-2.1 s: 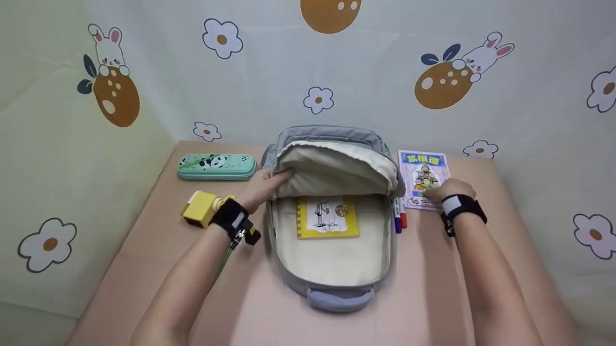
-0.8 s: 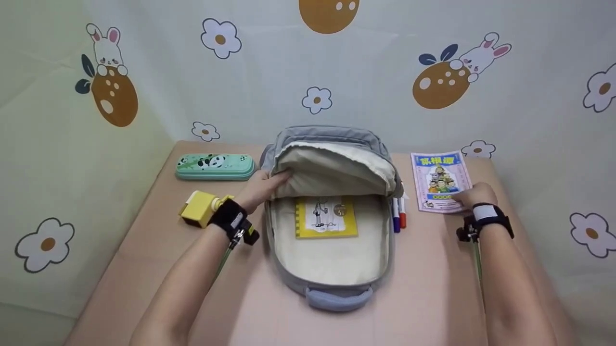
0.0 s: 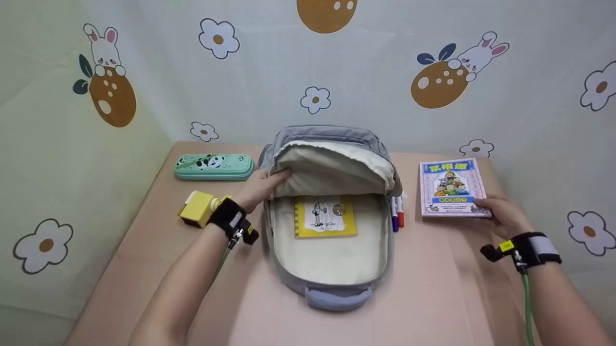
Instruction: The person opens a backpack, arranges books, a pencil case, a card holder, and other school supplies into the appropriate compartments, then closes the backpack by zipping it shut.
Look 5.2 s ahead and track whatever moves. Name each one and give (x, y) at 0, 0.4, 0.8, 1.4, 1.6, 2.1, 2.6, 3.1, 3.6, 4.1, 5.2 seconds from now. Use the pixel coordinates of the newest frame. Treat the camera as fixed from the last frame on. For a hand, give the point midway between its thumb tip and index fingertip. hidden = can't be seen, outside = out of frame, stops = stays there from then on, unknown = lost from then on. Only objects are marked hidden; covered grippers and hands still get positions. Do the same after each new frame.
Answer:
pink illustrated book: (453, 188) (457, 201) (440, 213) (403, 240) (372, 256) (345, 233) (328, 208) (323, 203) (321, 204) (324, 213) (324, 213)
left hand: (286, 176) (287, 175) (286, 176) (286, 176) (286, 175) (286, 176) (286, 175) (284, 179) (286, 178) (284, 179) (289, 199)
right hand: (467, 198) (477, 213) unknown

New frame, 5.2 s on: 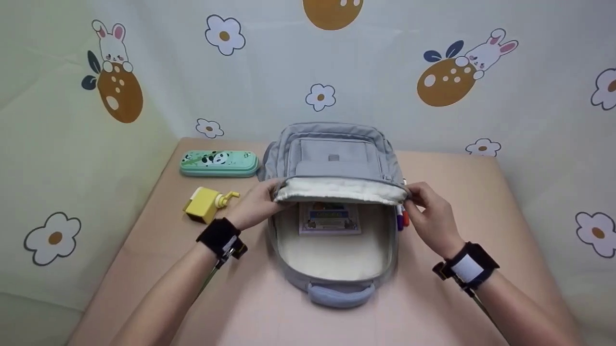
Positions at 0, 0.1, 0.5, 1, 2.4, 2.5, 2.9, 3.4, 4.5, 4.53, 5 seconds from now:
left hand: (293, 196) (296, 204) (309, 242) (309, 264) (293, 226) (279, 211) (259, 203) (263, 204) (265, 204) (265, 205) (259, 221)
right hand: (400, 198) (400, 203) (398, 230) (391, 251) (379, 261) (375, 253) (325, 224) (285, 209) (281, 214) stops

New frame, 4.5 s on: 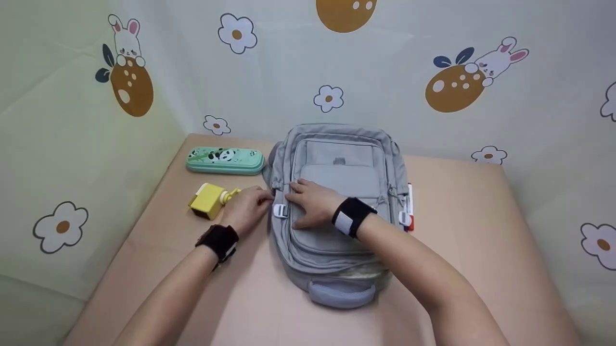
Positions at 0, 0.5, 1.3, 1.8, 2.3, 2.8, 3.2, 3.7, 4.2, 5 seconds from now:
left hand: (269, 203) (263, 219) (267, 225) (265, 225) (259, 238) (263, 252) (264, 251) (264, 253) (273, 273) (278, 276)
right hand: (286, 213) (286, 213) (288, 216) (304, 246) (307, 242) (307, 245) (333, 262) (352, 279) (351, 280) (381, 271)

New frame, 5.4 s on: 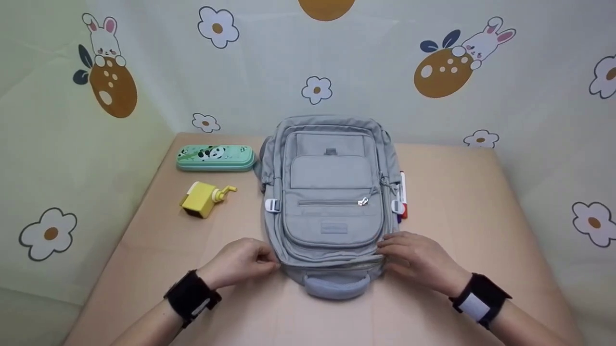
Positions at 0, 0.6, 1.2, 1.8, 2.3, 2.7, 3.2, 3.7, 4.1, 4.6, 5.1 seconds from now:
left hand: (272, 271) (284, 279) (312, 284) (311, 284) (321, 285) (346, 281) (347, 282) (310, 273) (302, 271) stops
right hand: (379, 262) (377, 262) (378, 262) (389, 242) (385, 242) (385, 243) (386, 243) (387, 244) (368, 267) (351, 275) (359, 273)

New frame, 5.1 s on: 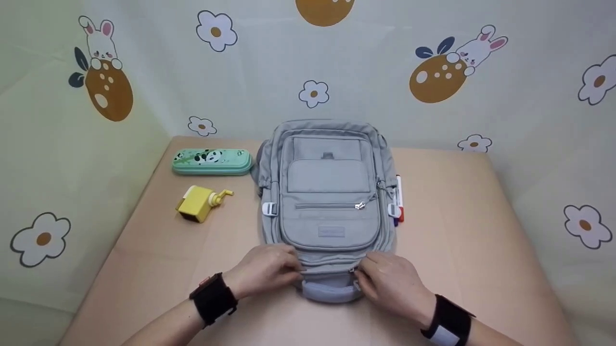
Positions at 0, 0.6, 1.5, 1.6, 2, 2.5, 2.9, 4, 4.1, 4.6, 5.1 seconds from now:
left hand: (299, 278) (298, 279) (349, 268) (358, 270) (367, 267) (363, 265) (364, 264) (378, 230) stops
right hand: (357, 277) (394, 261) (394, 259) (394, 259) (394, 259) (397, 242) (399, 232) (393, 223) (393, 221) (396, 210) (395, 194)

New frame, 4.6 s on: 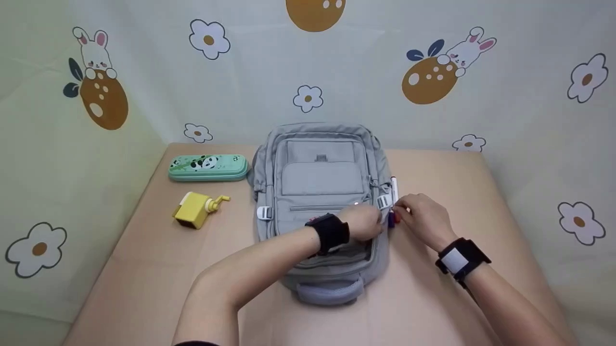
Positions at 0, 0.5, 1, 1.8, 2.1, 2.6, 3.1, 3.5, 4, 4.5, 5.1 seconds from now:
left hand: (373, 232) (373, 233) (374, 235) (357, 200) (354, 194) (353, 197) (353, 196) (353, 197) (353, 198) (361, 235) (349, 254)
right hand: (392, 212) (391, 196) (389, 197) (395, 189) (379, 187) (372, 193) (372, 190) (375, 192) (378, 213) stops

